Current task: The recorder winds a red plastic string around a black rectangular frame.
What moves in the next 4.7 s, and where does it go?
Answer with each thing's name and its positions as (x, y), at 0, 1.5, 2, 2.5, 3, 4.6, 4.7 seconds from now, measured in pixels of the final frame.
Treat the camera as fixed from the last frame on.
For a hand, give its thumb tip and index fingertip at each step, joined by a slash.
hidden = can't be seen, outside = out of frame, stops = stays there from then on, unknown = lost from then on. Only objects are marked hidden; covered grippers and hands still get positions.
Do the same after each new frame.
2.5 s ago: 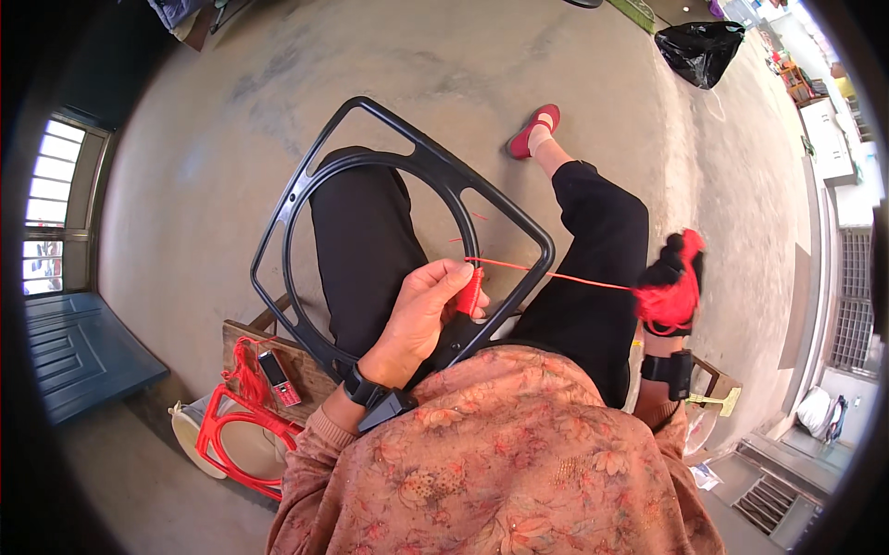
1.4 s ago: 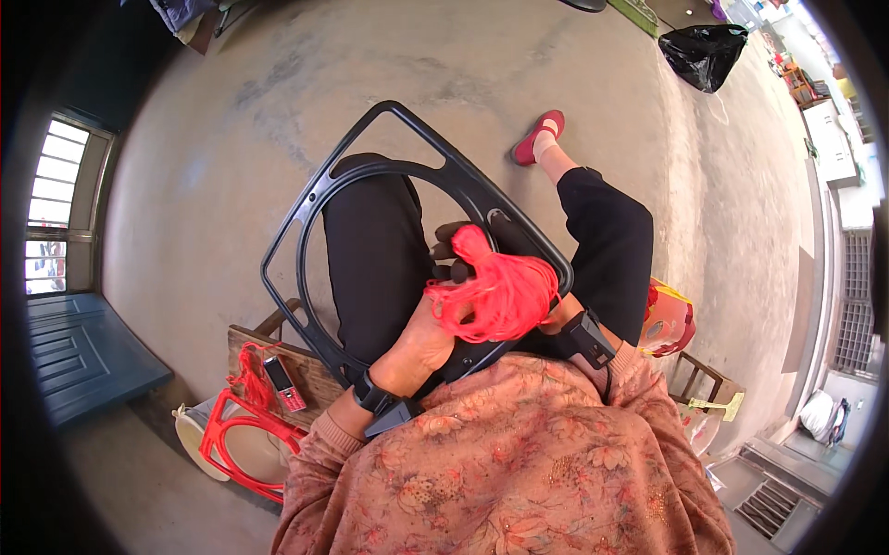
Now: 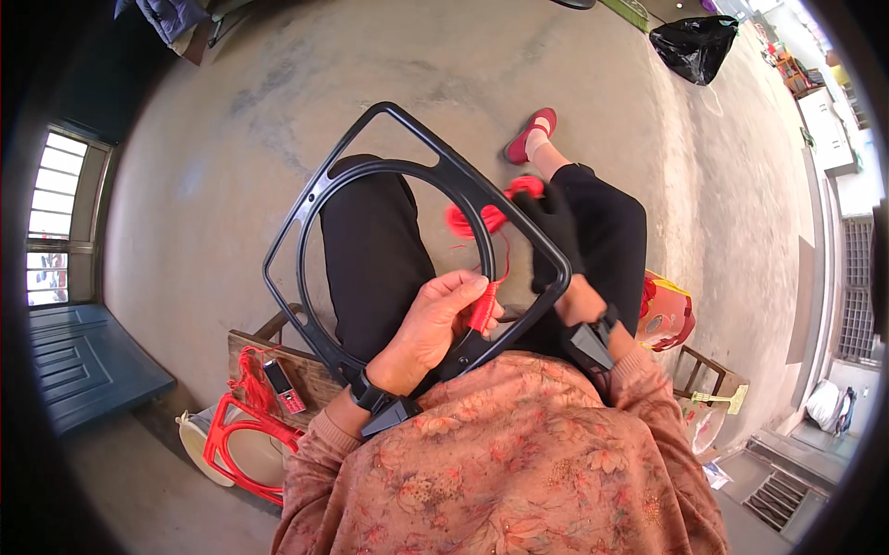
bundle of red plastic string: (493, 211) (611, 268) (479, 279) (496, 280) (675, 294) (639, 267) (656, 273)
left hand: (478, 278)/(486, 287) (463, 267)/(471, 275) (458, 275)/(472, 271) (468, 277)/(476, 275) (468, 270)/(477, 279) stops
right hand: (528, 210)/(534, 189) (637, 237)/(627, 223) (501, 262)/(481, 242) (498, 254)/(474, 235) (692, 258)/(678, 259) (654, 236)/(638, 228) (672, 240)/(657, 235)

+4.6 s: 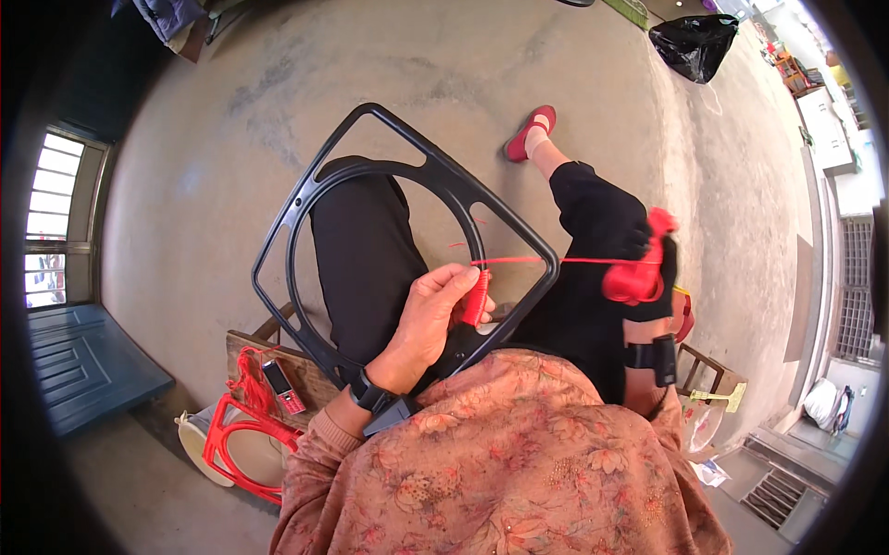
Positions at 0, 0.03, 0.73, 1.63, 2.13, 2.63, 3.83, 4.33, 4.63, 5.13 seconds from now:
bundle of red plastic string: (639, 266) (656, 273) (522, 296) (516, 304) (538, 225) (527, 282) (668, 283) (497, 288) (508, 287) (690, 314)
left hand: (472, 271)/(482, 282) (471, 271)/(481, 281) (473, 265)/(485, 272) (468, 269)/(477, 282) (471, 288)/(488, 300) (496, 302)/(504, 315) (456, 275)/(465, 286) (475, 297)/(491, 309) (484, 292)/(492, 305) (466, 280)/(474, 292)
right hand: (654, 235)/(638, 227) (673, 239)/(657, 234) (507, 313)/(504, 269) (506, 312)/(501, 273) (552, 216)/(556, 199) (520, 242)/(461, 230) (686, 244)/(671, 233) (496, 234)/(465, 222) (501, 266)/(477, 243) (718, 289)/(702, 270)

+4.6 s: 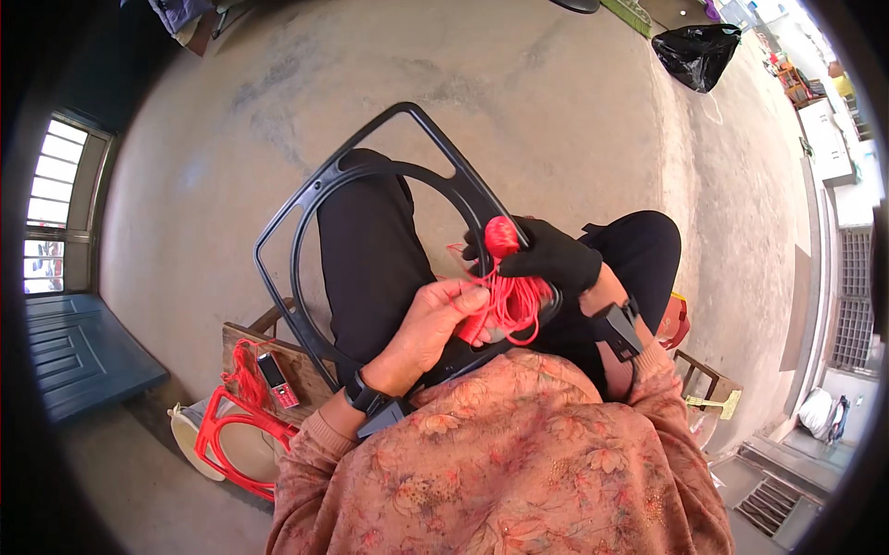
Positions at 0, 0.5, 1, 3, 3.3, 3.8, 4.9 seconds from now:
bundle of red plastic string: (506, 284) (685, 318) (544, 210) (657, 294) (454, 220) (502, 288) (441, 248)
left hand: (482, 288)/(489, 302) (464, 276)/(471, 289) (482, 284)/(486, 298) (468, 271)/(475, 282) (485, 287)/(492, 300) (477, 283)/(486, 290) (484, 288)/(492, 295)
right hand: (499, 263)/(476, 240) (714, 294)/(699, 275) (555, 204)/(563, 184) (680, 257)/(656, 247) (503, 216)/(506, 193) (508, 271)/(488, 242) (493, 216)/(484, 199)

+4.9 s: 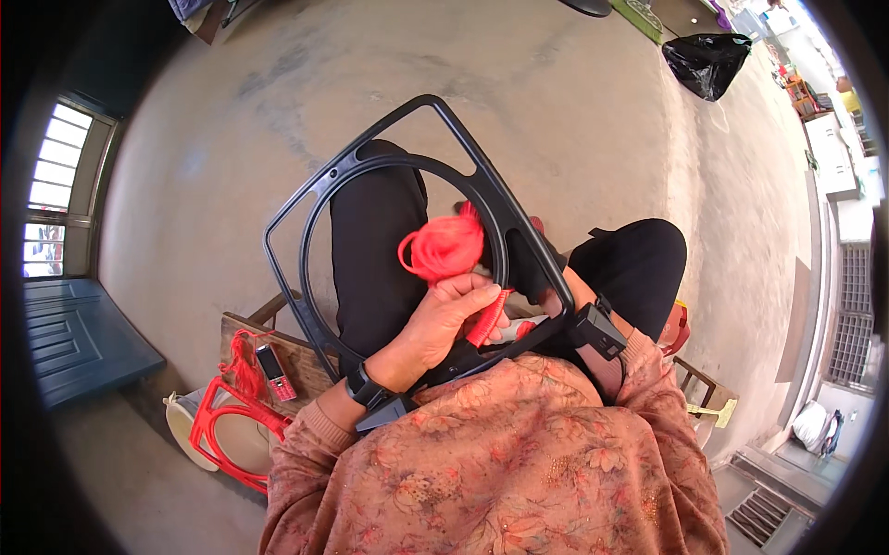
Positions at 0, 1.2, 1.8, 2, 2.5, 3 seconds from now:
bundle of red plastic string: (447, 246) (657, 308) (494, 286) (522, 294) (569, 329) (608, 306)
left hand: (490, 287)/(497, 295) (479, 269)/(487, 280) (490, 286)/(499, 285) (491, 289)/(502, 283) (486, 275)/(494, 285) (488, 272)/(506, 281)
right hand: (501, 215)/(492, 197) (655, 292)/(650, 276) (515, 258)/(479, 236) (527, 261)/(478, 227) (547, 310)/(544, 293) (610, 280)/(602, 269)

